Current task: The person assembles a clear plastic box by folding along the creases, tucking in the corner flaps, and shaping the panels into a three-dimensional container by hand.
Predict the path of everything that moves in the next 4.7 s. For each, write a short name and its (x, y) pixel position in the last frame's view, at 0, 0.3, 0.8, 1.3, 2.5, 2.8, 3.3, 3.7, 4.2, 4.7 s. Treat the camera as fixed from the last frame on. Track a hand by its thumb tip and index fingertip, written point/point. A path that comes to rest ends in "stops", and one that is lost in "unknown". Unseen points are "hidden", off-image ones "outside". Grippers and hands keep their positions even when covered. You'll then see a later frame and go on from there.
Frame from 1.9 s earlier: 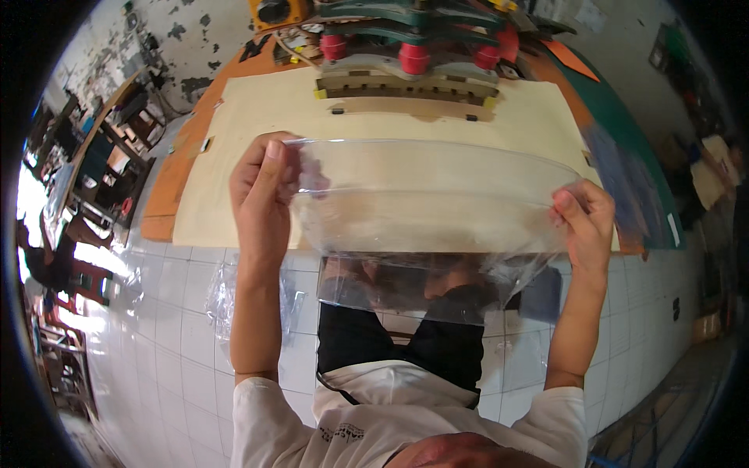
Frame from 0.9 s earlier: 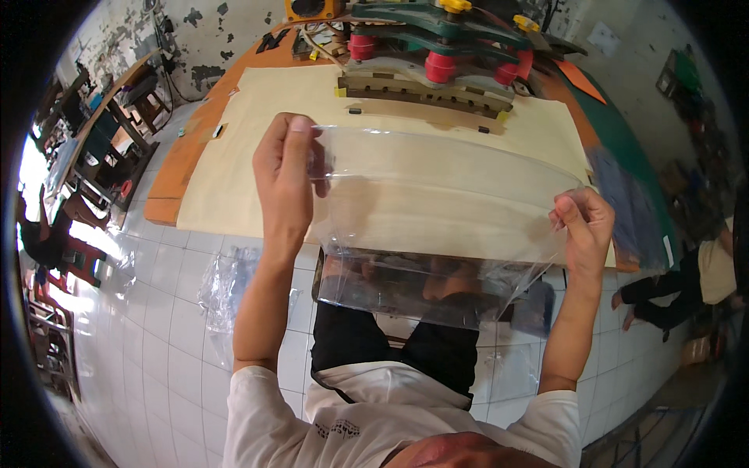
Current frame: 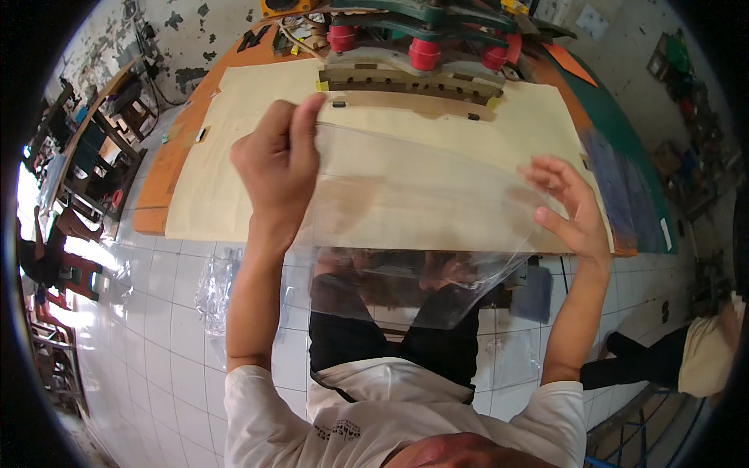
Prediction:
clear plastic box: (410, 225) (427, 243) (413, 229) (400, 227) (390, 226) (389, 229) (396, 230) (402, 228) (403, 227) (398, 232)
left hand: (319, 99)/(315, 120) (448, 117)/(425, 128) (421, 89)/(397, 105) (386, 97)/(366, 121) (285, 104)/(280, 137) (272, 103)/(271, 140) (272, 105)/(276, 144) (274, 104)/(282, 142) (269, 115)/(278, 151) (259, 134)/(271, 167)
right hand: (534, 199)/(534, 171) (443, 207)/(444, 179) (428, 199)/(431, 191) (444, 216)/(445, 206) (480, 218)/(482, 205) (491, 208)/(494, 201) (509, 175)/(505, 172) (519, 161)/(516, 162) (525, 155)/(516, 155) (518, 157)/(506, 163)

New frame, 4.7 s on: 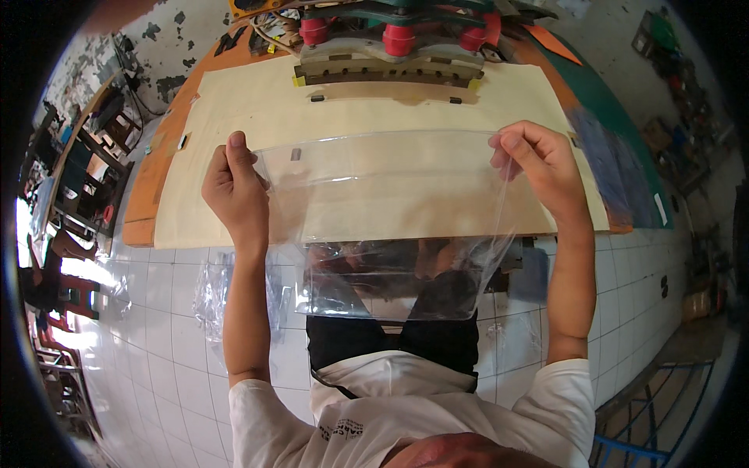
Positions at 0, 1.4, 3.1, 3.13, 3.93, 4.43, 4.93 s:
clear plastic box: (384, 222) (374, 228) (404, 239) (404, 240) (413, 251) (411, 257) (376, 233)
left hand: (236, 134)/(251, 166) (244, 121)/(255, 142) (392, 185)/(381, 188) (386, 182)/(377, 186) (403, 183)/(398, 185) (396, 183)/(392, 192) (216, 191)/(234, 190)
right hand: (504, 137)/(491, 144) (503, 191)/(497, 184) (438, 171)/(440, 161) (437, 170)/(442, 162) (413, 199)/(418, 199) (413, 179)/(411, 172) (534, 310)/(509, 146)

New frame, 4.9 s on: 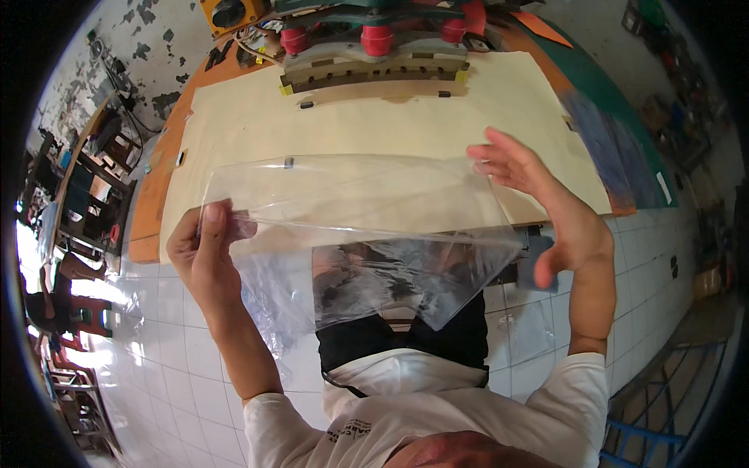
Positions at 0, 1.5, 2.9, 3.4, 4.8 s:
clear plastic box: (369, 234) (390, 230) (383, 219) (386, 220) (402, 215)
left hand: (211, 206)/(229, 203) (406, 291)/(376, 154) (232, 225)/(244, 203) (221, 205)/(247, 196) (315, 233)/(303, 209)
right hand: (530, 301)/(493, 136) (451, 260)/(419, 204) (566, 191)/(566, 179) (494, 243)/(500, 174) (558, 151)/(536, 149)

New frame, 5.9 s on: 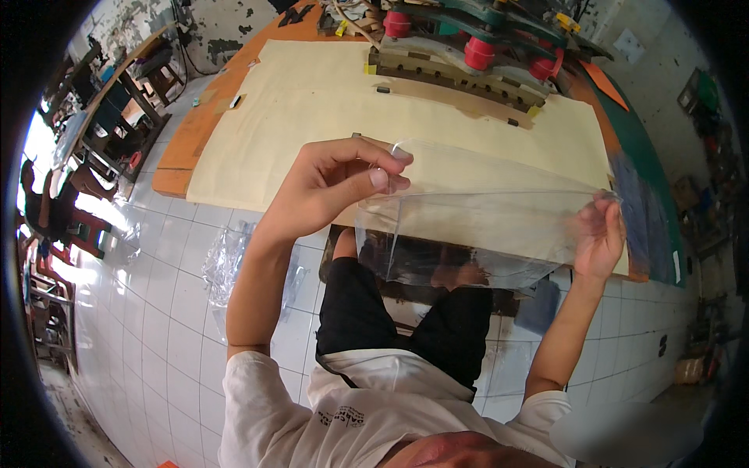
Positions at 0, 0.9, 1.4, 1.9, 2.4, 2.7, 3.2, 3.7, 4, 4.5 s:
clear plastic box: (474, 222) (479, 226) (473, 255) (464, 235) (439, 251) (456, 256) (461, 268) stops
left hand: (382, 179)/(396, 172) (380, 191)/(381, 162) (449, 264)/(451, 178) (451, 186)/(443, 181) (516, 261)/(515, 239) (554, 317)/(559, 308) (562, 349)/(565, 341) stops
right hand: (617, 209)/(601, 205) (618, 216)/(604, 213) (561, 227)/(543, 228) (530, 229)/(544, 190) (525, 261)/(466, 253) (463, 275)/(402, 265) (412, 256)/(362, 226) (406, 259)/(364, 220) (406, 257)/(367, 213) (400, 251)/(372, 200)

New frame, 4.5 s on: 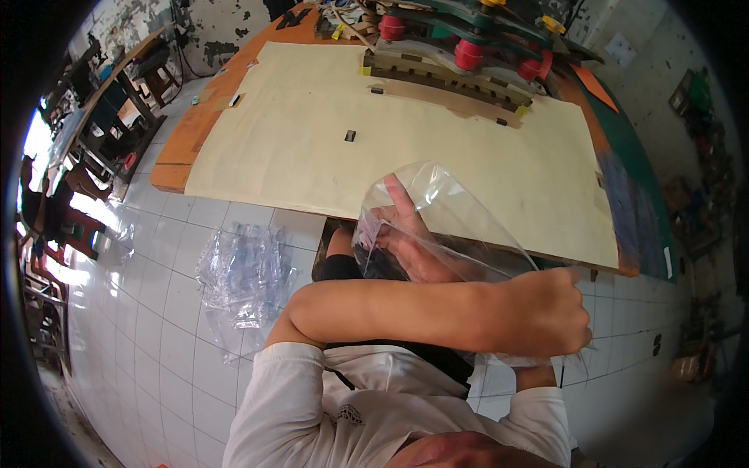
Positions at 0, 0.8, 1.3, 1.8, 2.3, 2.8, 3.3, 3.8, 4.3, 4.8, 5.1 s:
clear plastic box: (454, 255) (438, 271) (447, 240) (454, 247) (440, 242) (431, 238) (472, 230) (494, 225) stops
left hand: (555, 337)/(556, 328) (531, 267)/(520, 252) (461, 189)/(446, 184) (471, 209)/(459, 198) (466, 204)/(466, 199) (463, 209)/(461, 196) (446, 229)/(444, 155) (422, 232)/(413, 177) (406, 194)/(396, 183) (383, 196)/(413, 174) (384, 203)/(406, 138)
right hand: (393, 235)/(365, 191) (409, 270)/(374, 272) (553, 217)/(517, 204) (510, 183)/(501, 177) (499, 182)/(498, 173) (497, 178)/(494, 171) (578, 188)/(561, 188) (644, 220)/(631, 210) (636, 223)/(622, 215) (638, 214)/(625, 207) (639, 221)/(626, 213)

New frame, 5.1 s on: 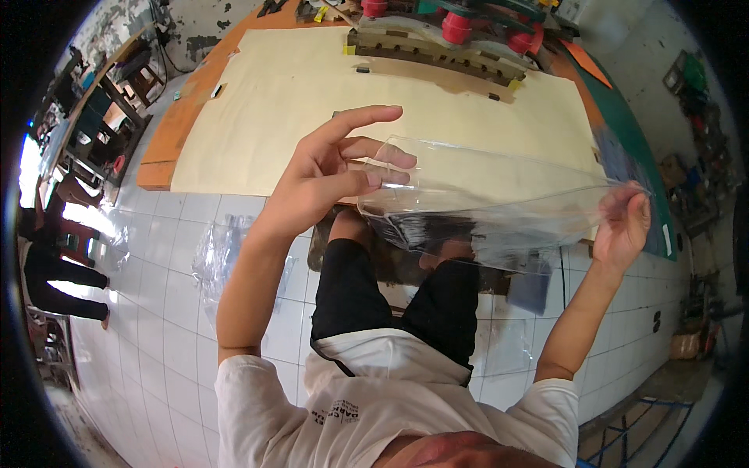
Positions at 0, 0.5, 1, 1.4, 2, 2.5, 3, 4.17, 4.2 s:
clear plastic box: (489, 205) (491, 211) (494, 212) (495, 218) (487, 216) (480, 208) (441, 195) (464, 257) (465, 260)
left hand: (373, 183)/(393, 114) (381, 183)/(396, 138) (401, 230)/(397, 180) (396, 213)/(389, 193) (383, 212)/(378, 197) (406, 184)/(392, 169) (388, 113)/(377, 116) (519, 159)/(500, 155) (525, 165)/(506, 160)
right hand: (641, 197)/(627, 189) (643, 193)/(630, 183) (639, 190)/(632, 184) (638, 189)/(632, 183) (635, 188)/(626, 180) (624, 188)/(611, 177) (553, 212)/(568, 190) (512, 204)/(439, 164) (504, 195)/(436, 154)

